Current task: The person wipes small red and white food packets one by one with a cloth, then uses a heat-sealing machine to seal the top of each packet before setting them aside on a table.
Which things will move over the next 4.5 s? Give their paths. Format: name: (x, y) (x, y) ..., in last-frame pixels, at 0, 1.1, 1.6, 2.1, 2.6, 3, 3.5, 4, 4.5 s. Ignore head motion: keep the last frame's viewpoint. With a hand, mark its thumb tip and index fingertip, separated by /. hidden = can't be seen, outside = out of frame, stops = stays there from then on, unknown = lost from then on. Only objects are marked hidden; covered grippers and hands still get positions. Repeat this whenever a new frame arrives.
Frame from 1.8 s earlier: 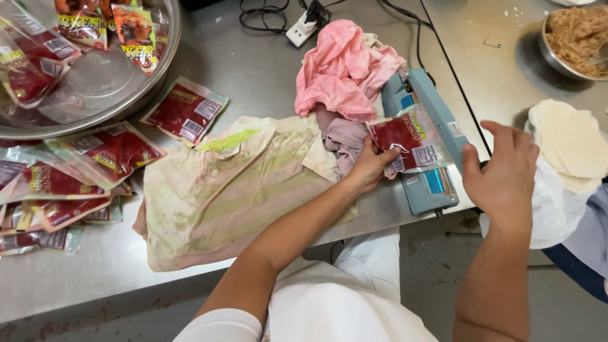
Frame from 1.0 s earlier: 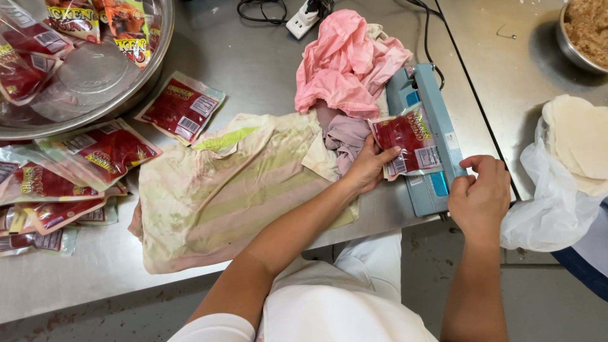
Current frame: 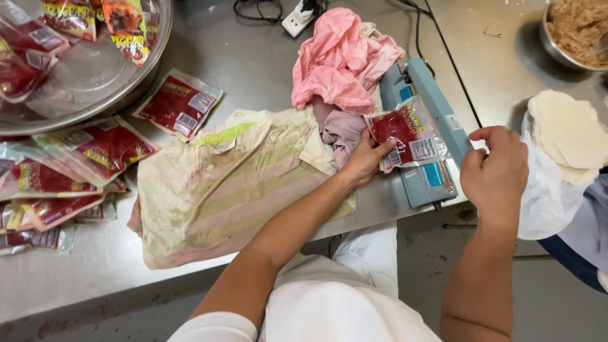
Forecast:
red and white food packet: (407, 137) (411, 138) (289, 188) (277, 195) (268, 191) (286, 182) (295, 168) (288, 178) (285, 180)
mauve wiping cloth: (342, 132) (342, 132) (345, 147) (282, 183) (283, 188) (321, 196) (295, 184) (313, 207) (334, 181)
left hand: (395, 141)/(384, 125) (397, 141)/(385, 125) (265, 182)/(238, 144) (256, 204)/(250, 203) (253, 201)/(252, 204) (254, 202)/(252, 205) stops
right hand: (483, 158)/(473, 145) (490, 142)/(482, 136) (344, 153)/(344, 131) (300, 186)/(294, 162) (274, 171)/(266, 156) (322, 198)/(316, 189) (272, 202)/(261, 182) (294, 226)/(279, 209) (318, 196)/(307, 177)

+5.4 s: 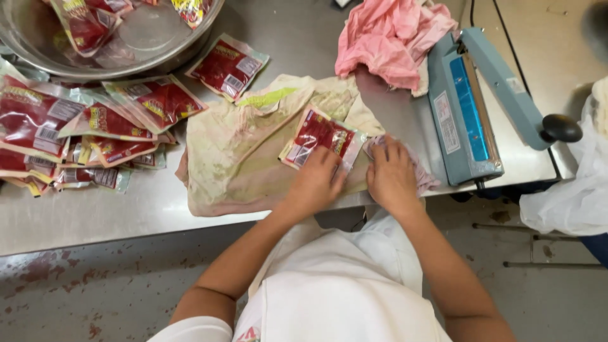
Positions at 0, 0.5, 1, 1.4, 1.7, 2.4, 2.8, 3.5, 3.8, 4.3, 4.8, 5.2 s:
red and white food packet: (322, 141) (320, 140) (320, 144) (320, 140) (321, 138) (321, 146) (321, 142) (322, 140) (319, 145) (323, 149) (313, 154) (325, 143)
mauve wiping cloth: (399, 163) (406, 168) (407, 174) (407, 170) (405, 169) (407, 170) (409, 169) (410, 170) (412, 169) (358, 139) (355, 135) (369, 174)
left hand: (339, 172)/(335, 160) (335, 170)/(336, 164) (344, 163)/(340, 168) (339, 161)/(335, 166) (341, 162)/(337, 167) (338, 193)/(330, 189) (341, 174)/(333, 171) (340, 170)/(337, 170) (344, 180)/(339, 175) (292, 155)/(290, 149) (280, 159)/(275, 163) (283, 158)/(276, 164)
right hand: (372, 169)/(375, 150) (376, 165)/(374, 146) (370, 173)/(362, 158) (361, 159)/(356, 142) (359, 166)/(353, 147) (364, 175)/(347, 168) (369, 164)/(353, 148) (357, 181)/(358, 187) (362, 169)/(358, 173) (361, 145)/(352, 118) (319, 128)/(313, 111) (330, 185)/(323, 164)

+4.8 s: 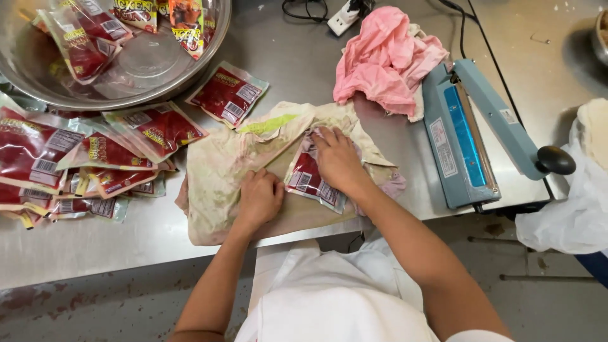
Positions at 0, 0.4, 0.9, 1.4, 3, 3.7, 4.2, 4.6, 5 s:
red and white food packet: (313, 176) (324, 165) (322, 170) (272, 82) stops
red and white food packet: (187, 27) (187, 27) (187, 27) (187, 27) hidden (325, 190) (326, 187) (325, 187) (332, 175)
mauve wiping cloth: (356, 160) (371, 198) (389, 185) (392, 184) (401, 162) (409, 175) stops
left hand: (282, 184)/(276, 187) (285, 183)/(278, 188) (293, 165)/(293, 171) (247, 127)/(244, 122) unknown
right hand: (320, 152)/(313, 136) (333, 209)/(325, 189) (380, 188)/(379, 166) (381, 189)/(379, 169) (397, 166)/(396, 149) (336, 200)/(337, 189) (354, 179)/(350, 178) (346, 177)/(347, 177) (360, 169)/(359, 174)

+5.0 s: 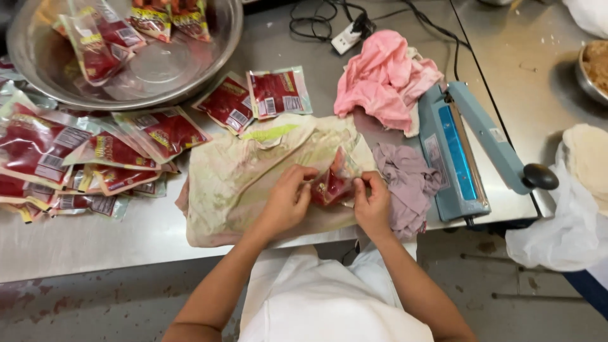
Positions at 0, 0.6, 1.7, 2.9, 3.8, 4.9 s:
red and white food packet: (333, 182) (345, 185) (341, 182) (336, 176) hidden (332, 191)
mauve wiping cloth: (406, 184) (406, 184) (400, 194) (415, 181) (321, 205) (400, 176)
left hand: (310, 186)/(318, 174) (313, 173)/(317, 173) (312, 171)/(312, 173) (304, 166)/(302, 168) (296, 186)/(295, 195) (304, 181)/(306, 182)
right hand: (360, 177)/(358, 182) (381, 180)/(381, 185) (392, 180)/(393, 163) (418, 185)/(418, 152) (309, 195)/(324, 179) (413, 163)/(414, 140)

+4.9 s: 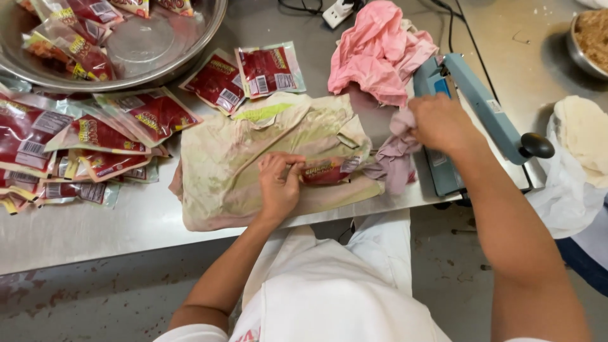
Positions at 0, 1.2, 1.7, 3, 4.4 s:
red and white food packet: (330, 170) (325, 172) (394, 178) (435, 128) (442, 123)
mauve wiping cloth: (396, 152) (380, 120) stops
left hand: (300, 162)/(302, 163) (294, 159)/(297, 158) (373, 172)/(380, 160) (443, 120)/(405, 118) (451, 123)/(406, 115)
right hand: (408, 139)/(409, 116) (336, 162)/(338, 160) (425, 174)/(424, 173) (463, 108)/(456, 111) (538, 105)/(532, 102)

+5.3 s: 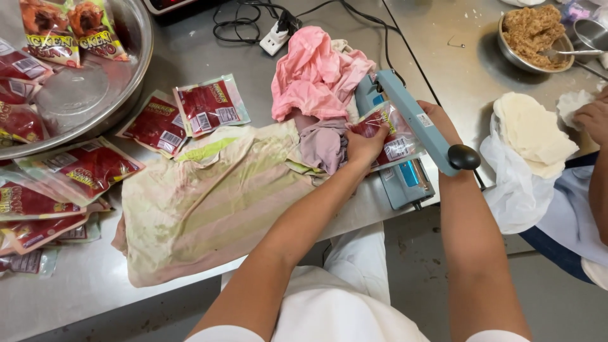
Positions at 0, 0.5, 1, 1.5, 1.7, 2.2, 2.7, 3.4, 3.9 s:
left hand: (390, 123)/(354, 130) (392, 122)/(354, 130) (394, 128)/(355, 128) (390, 126)/(358, 126) (378, 123)/(360, 129) (374, 132)/(365, 131) stops
right hand: (403, 114)/(402, 118) (423, 149)/(423, 147) (494, 102)/(490, 99) (435, 165)/(435, 149) (434, 165)/(435, 154) (435, 165)/(435, 156) (436, 162)/(438, 157) (434, 165)/(436, 162) (435, 165)/(436, 164)

